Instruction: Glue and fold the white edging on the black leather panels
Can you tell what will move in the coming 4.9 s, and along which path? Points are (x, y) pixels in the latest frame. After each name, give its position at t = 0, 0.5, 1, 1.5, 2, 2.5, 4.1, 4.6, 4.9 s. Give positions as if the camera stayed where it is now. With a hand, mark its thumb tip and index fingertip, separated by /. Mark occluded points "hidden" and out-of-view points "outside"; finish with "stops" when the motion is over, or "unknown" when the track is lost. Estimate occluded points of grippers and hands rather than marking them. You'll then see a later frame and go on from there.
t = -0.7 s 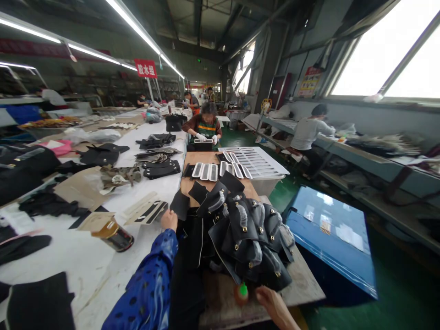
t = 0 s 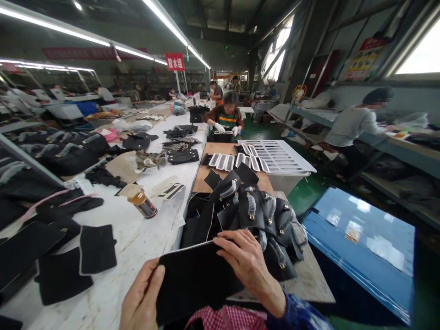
black leather panel: (196, 280) outside (242, 325) (210, 269) (189, 263) (152, 263) (184, 195) (178, 191) (184, 193)
left hand: (160, 268)/(160, 258) (206, 309)/(201, 284) (224, 312)/(243, 304) (179, 291)/(202, 270) (164, 289)/(180, 269) (123, 260)/(137, 250) (177, 197)/(174, 194) (175, 193)/(172, 189) (181, 198)/(179, 191)
right hand: (220, 249)/(215, 241) (248, 293)/(247, 297) (257, 296)/(253, 301) (270, 248)/(267, 246) (236, 253)/(234, 259) (222, 250)/(219, 241) unknown

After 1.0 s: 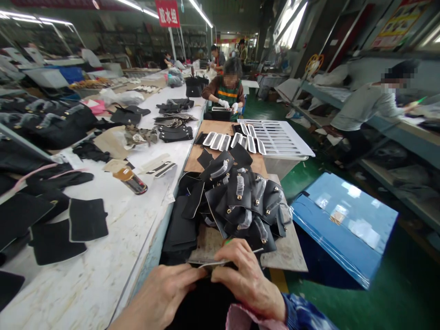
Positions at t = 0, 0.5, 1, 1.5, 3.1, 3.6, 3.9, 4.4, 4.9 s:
black leather panel: (206, 291) (182, 244) (159, 237) (132, 235) (173, 173) (168, 170) (174, 172) stops
black leather panel with white edging: hidden hidden hidden hidden hidden hidden hidden (203, 224) (189, 222)
left hand: (192, 281)/(212, 274) (146, 262)/(173, 244) (126, 261)/(148, 243) (101, 232)/(117, 223) (165, 175)/(163, 172) (164, 171)/(161, 167) (170, 177)/(169, 170) (166, 171)/(162, 163) (182, 193)/(183, 177)
right hand: (221, 270)/(217, 274) (248, 227)/(246, 224) (214, 230)/(213, 235) (206, 226)/(204, 218) unknown

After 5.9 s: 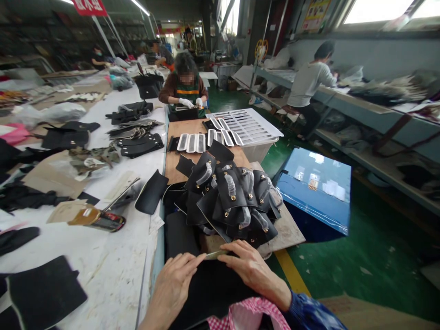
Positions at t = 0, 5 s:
black leather panel with white edging: (210, 284) (99, 286)
left hand: (193, 266)/(207, 254) outside/(89, 320)
right hand: (229, 261)/(217, 259) (201, 271)/(198, 182)

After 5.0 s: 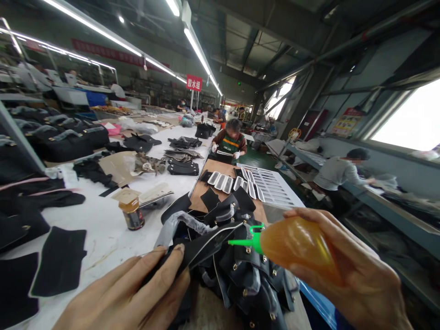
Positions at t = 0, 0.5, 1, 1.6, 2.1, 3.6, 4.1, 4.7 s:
black leather panel with white edging: (196, 251) (200, 250) (202, 257) (199, 260) (201, 252) (193, 256) (199, 248) (190, 250)
amber glue bottle with green nozzle: (296, 247) (291, 242) (285, 264) (281, 256) (267, 236) (260, 241) (254, 245) (265, 235)
left hand: (162, 285)/(184, 271) (163, 285)/(185, 274) (163, 285)/(185, 274) (149, 288)/(181, 266) (152, 271)/(182, 255) (154, 268)/(174, 247) (153, 272)/(180, 255) (153, 283)/(175, 256)
right hand: (286, 256)/(291, 213) (277, 249)/(285, 212) (275, 273)/(282, 224) (266, 266)/(275, 212) (249, 242)/(258, 204) (250, 242)/(258, 205) (244, 248)/(250, 207) (254, 234)/(262, 203)

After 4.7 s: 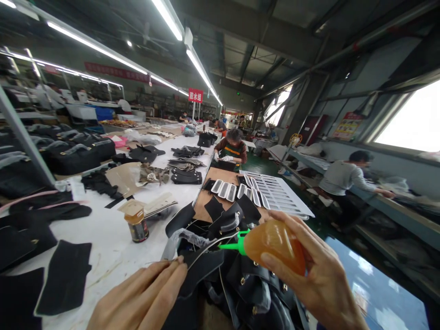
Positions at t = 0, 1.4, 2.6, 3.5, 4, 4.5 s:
black leather panel with white edging: (199, 266) (157, 268) (152, 251) stops
black leather panel with white edging: hidden hidden (197, 254) (220, 292) outside outside
amber glue bottle with green nozzle: (272, 247) hidden (311, 300) (261, 298) (253, 317) (239, 314)
left hand: (162, 301)/(183, 272) (141, 258)/(136, 253) (185, 257)/(187, 253) unknown

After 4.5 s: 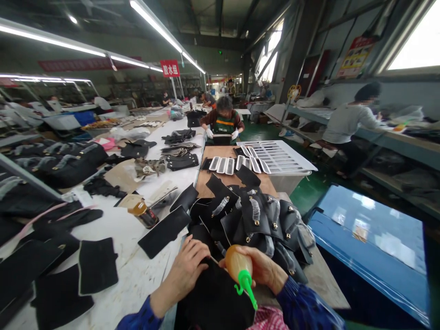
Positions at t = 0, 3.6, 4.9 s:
black leather panel with white edging: (210, 295) (178, 234) (165, 237)
amber glue bottle with green nozzle: (238, 266) hidden (243, 211)
left hand: (204, 259)/(210, 258) (145, 254)/(171, 240) (133, 245)/(165, 238)

